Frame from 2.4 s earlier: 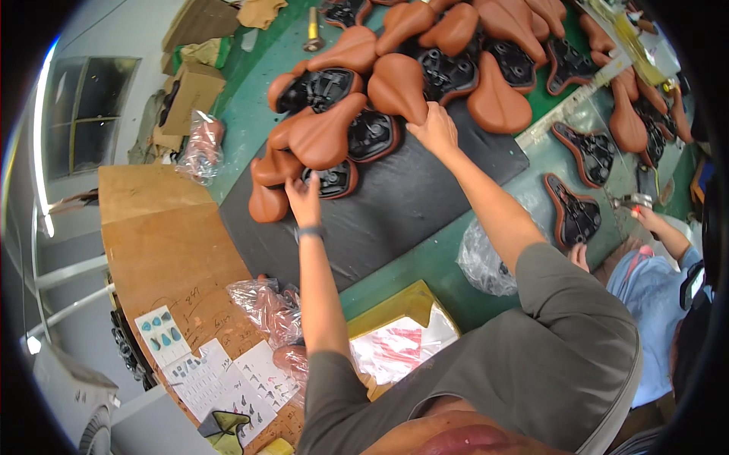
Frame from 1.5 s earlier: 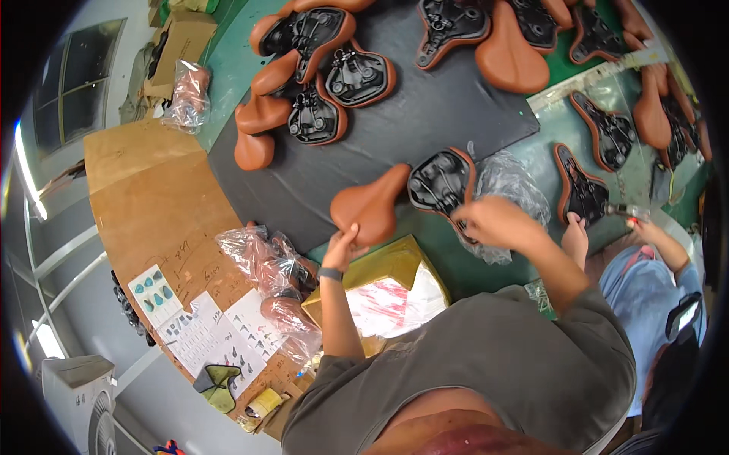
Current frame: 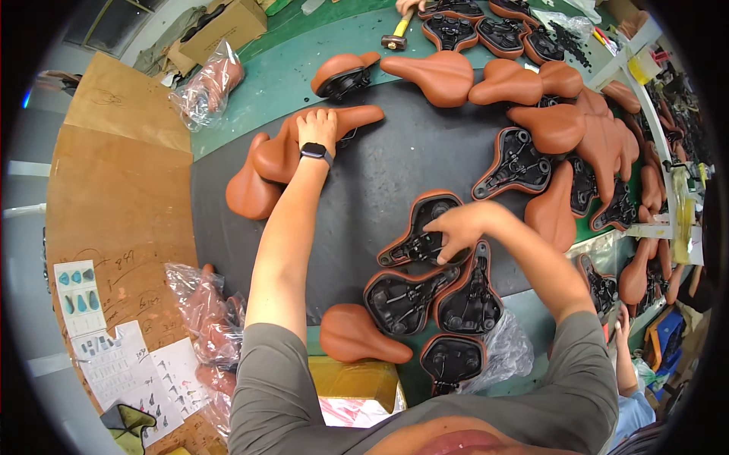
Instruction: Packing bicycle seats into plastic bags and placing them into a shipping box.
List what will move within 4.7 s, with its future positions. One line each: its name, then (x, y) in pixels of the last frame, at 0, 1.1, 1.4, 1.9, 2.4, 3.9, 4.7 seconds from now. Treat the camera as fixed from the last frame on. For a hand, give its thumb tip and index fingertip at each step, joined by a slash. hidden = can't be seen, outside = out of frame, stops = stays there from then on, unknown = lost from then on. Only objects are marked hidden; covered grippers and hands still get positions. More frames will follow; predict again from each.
brown bicycle seat: (427, 231) (444, 244) (444, 244) (444, 244) hidden hidden hidden
brown bicycle seat: (330, 125) (332, 249) stops
brown bicycle seat: (279, 159) (316, 147) (318, 146) (318, 167) (377, 313) (381, 279) (381, 279)
brown bicycle seat: (344, 75) (354, 77) (373, 69) (399, 165) (499, 278) (468, 264) (468, 264)
brown bicycle seat: (251, 188) (251, 188) (251, 188) (251, 188) (251, 188) (264, 200) outside
left hand: (326, 138)/(329, 108) (308, 158)/(320, 139) (311, 155)/(323, 137) (323, 186)/(301, 153) (343, 322)/(335, 283) (265, 207)/(238, 197) (392, 389)/(392, 386)
right hand: (439, 256)/(428, 219) (365, 73)/(356, 48) (371, 87)/(357, 57) (427, 199)/(421, 169) (526, 319)/(564, 280) (477, 325)/(500, 296) outside/(454, 434)

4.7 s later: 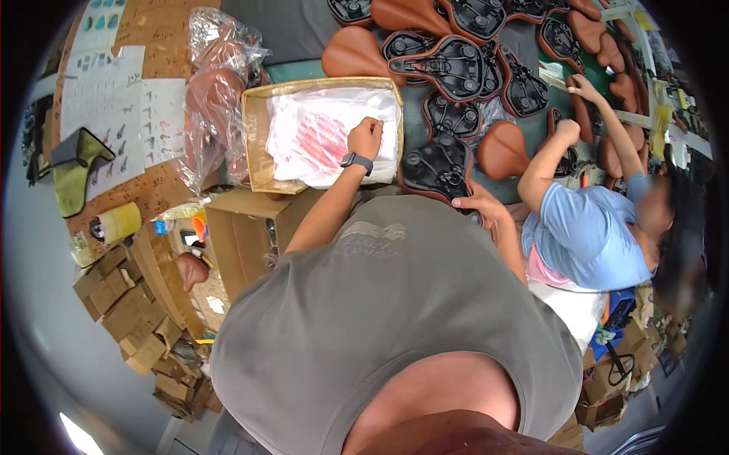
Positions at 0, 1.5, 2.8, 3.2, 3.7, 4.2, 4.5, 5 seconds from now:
brown bicycle seat: (439, 169) (403, 129) (294, 62) (186, 66) stops
brown bicycle seat: (503, 150) (503, 150) (503, 150) (505, 147) (493, 162) (451, 163) (444, 164) (457, 185)
clear plastic bag: (336, 134) (325, 133) (293, 70) (186, 68) stops
left hand: (382, 121)/(379, 127) (352, 141)/(356, 138) (303, 115)/(309, 103) (171, 102)/(169, 102) (447, 175)/(446, 121) (442, 154)/(442, 116) (435, 172)/(419, 118) (446, 151)/(452, 139)
right hand: (452, 206)/(445, 173) (393, 174)/(392, 151) (349, 178)/(346, 110) (527, 167)/(538, 146) (483, 200)/(514, 191) (440, 223)/(481, 199) (432, 225)/(469, 204) (437, 236)/(486, 229)

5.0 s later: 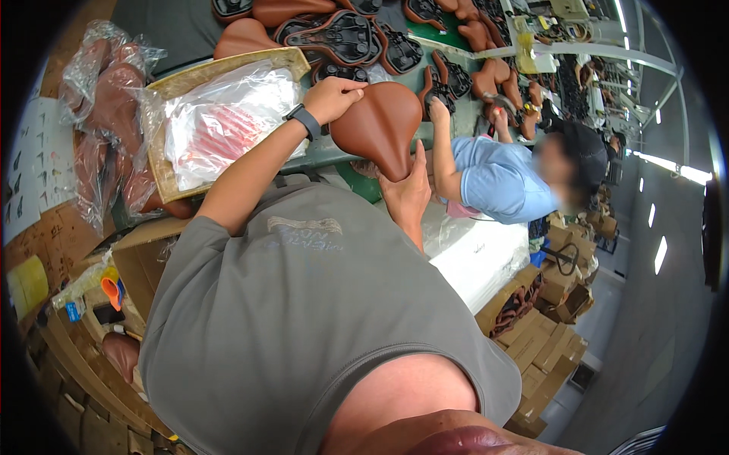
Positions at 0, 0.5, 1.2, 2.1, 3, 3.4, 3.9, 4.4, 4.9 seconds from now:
brown bicycle seat: (377, 125) (409, 121) (261, 81) (231, 4) (168, 45) (168, 45) (168, 45) (168, 45) hidden
brown bicycle seat: (339, 38) (339, 38) hidden (340, 33) (429, 89) (263, 79) (355, 37) (376, 52) (263, 20)
clear plastic bag: hidden (227, 125) (200, 137) (195, 16) (163, 46) (163, 46) (163, 46) (163, 46) hidden
clear plastic bag: hidden hidden hidden hidden (232, 123) (218, 134) (234, 110) (255, 98) (229, 20)
left hand: (363, 93)/(363, 86) (276, 105)/(268, 111) (254, 149)/(260, 146) (144, 25)/(143, 18) (270, 98)/(268, 99) (263, 127)/(267, 128) (201, 118)/(207, 113) (178, 103)/(192, 98) outside
right hand: (378, 170)/(422, 143) (413, 174)/(397, 145) (290, 119)/(273, 110) (309, 32)/(313, 3) (404, 124)/(405, 106) (287, 118)/(277, 105) (348, 110)/(338, 80) (368, 109)/(354, 87) (343, 73)/(341, 76)

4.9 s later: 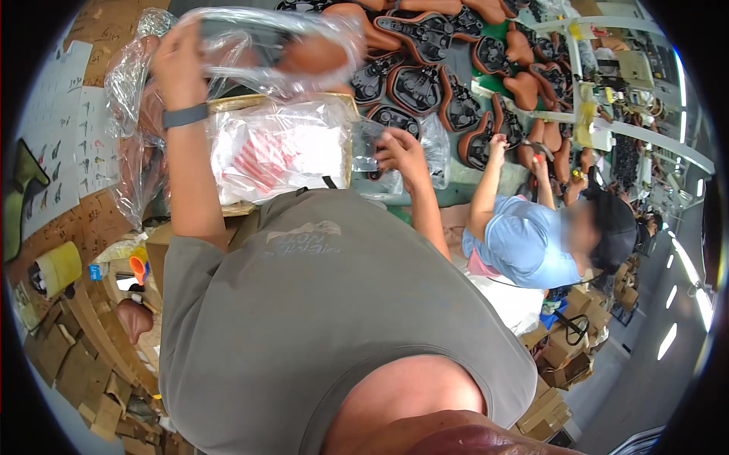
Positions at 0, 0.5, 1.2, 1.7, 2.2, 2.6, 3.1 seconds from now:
brown bicycle seat: (393, 123) (396, 129) (398, 162) (382, 164) (402, 129) (347, 103) (230, 57)
brown bicycle seat: (313, 57) (224, 62) (224, 62) (224, 62) (224, 62) (224, 62) hidden
clear plastic bag: (277, 53) (218, 63) (218, 63) (218, 63) (218, 63) (218, 63) hidden
clear plastic bag: hidden hidden (274, 144) (274, 158) (293, 155) (335, 100) (218, 69)
left hand: (197, 25)/(200, 21) (337, 138)/(339, 126) (335, 142)/(335, 140) (297, 174)/(303, 167) (218, 140)/(224, 139) (334, 83)/(342, 79) (216, 80)/(199, 74)
right hand: (385, 135)/(384, 133) (368, 151)/(387, 149) (408, 178)/(420, 184) (375, 209)/(369, 190) (401, 192)/(381, 167) (386, 110)/(359, 115) (451, 83)/(429, 83)

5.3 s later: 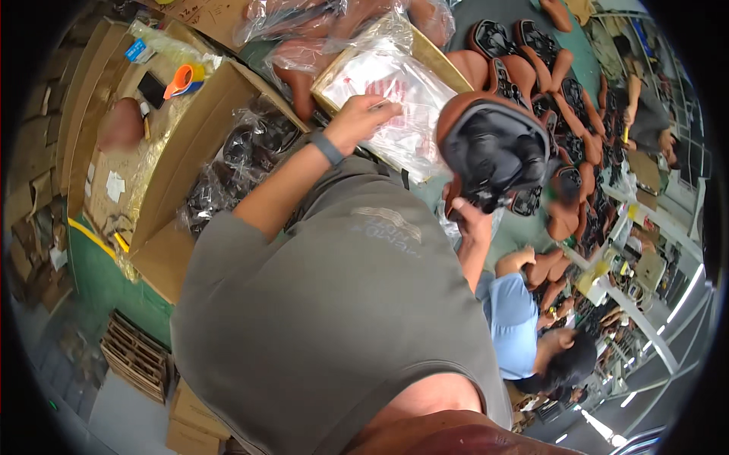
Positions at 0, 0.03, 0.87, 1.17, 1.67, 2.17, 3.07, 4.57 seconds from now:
brown bicycle seat: (493, 150) (483, 153) outside outside outside outside outside hidden
brown bicycle seat: hidden hidden (489, 168) (496, 181) (496, 214) (452, 124) (523, 174) (452, 3)
clear plastic bag: (390, 108) (392, 107) outside outside outside outside outside hidden
clear plastic bag: hidden hidden hidden (417, 107) (401, 107) (409, 111) (474, 119) (452, 5)
left hand: (399, 107)/(402, 108) (408, 103)/(410, 107) (458, 18)/(452, 14) (462, 129)/(454, 125) (430, 117)/(431, 115) (405, 126)/(414, 125) (491, 128)/(486, 131) (435, 139)/(431, 137)
right hand: (457, 196)/(465, 163) (452, 200)/(467, 167) (488, 148)/(477, 151) (478, 187)/(489, 197) (487, 236)/(482, 211) (458, 164)/(443, 145) (511, 205)/(520, 183) (473, 223)/(463, 207)

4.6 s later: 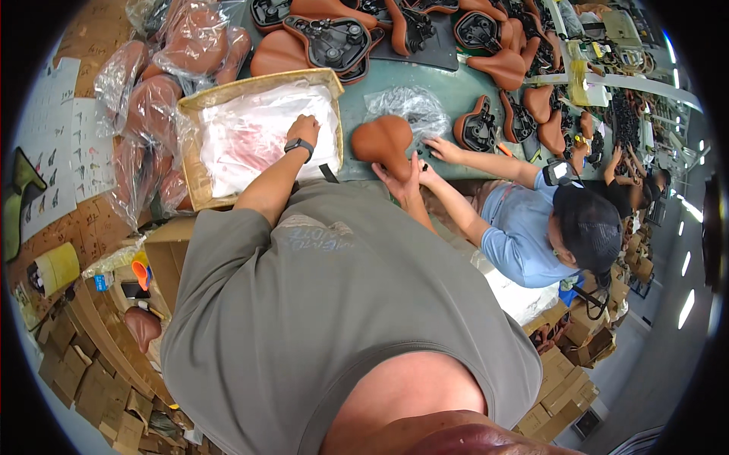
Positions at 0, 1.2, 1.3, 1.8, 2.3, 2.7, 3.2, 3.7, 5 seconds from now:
brown bicycle seat: (383, 143) (429, 145) (429, 127) (331, 93) (319, 99) (379, 77) (316, 26) (195, 42) (195, 42)
brown bicycle seat: (408, 27) (408, 27) (408, 27) (408, 27) (408, 27) (408, 27) (408, 27) (405, 59) (305, 107)
clear plastic bag: (268, 134) (268, 137) (267, 139) (264, 153) (270, 143) (292, 120) (263, 23) (192, 46) (192, 46)
clear plastic bag: hidden hidden hidden hidden hidden hidden hidden (271, 119) (246, 152)
left hand: (317, 124)/(314, 126) (292, 131)/(295, 132) (283, 142)/(286, 141) (238, 169)/(238, 152) (310, 164)/(318, 156) (293, 119)/(302, 120) (185, 3)/(185, 0) (159, 86)/(160, 88) (268, 170)/(276, 167)
right hand: (414, 151)/(393, 147) (404, 194)/(410, 170) (408, 183)/(415, 157) (333, 147)/(315, 142) (342, 155)/(327, 135) (380, 145)/(369, 105) (403, 29)/(403, 29) (440, 57)/(420, 55) (318, 149)/(306, 139)

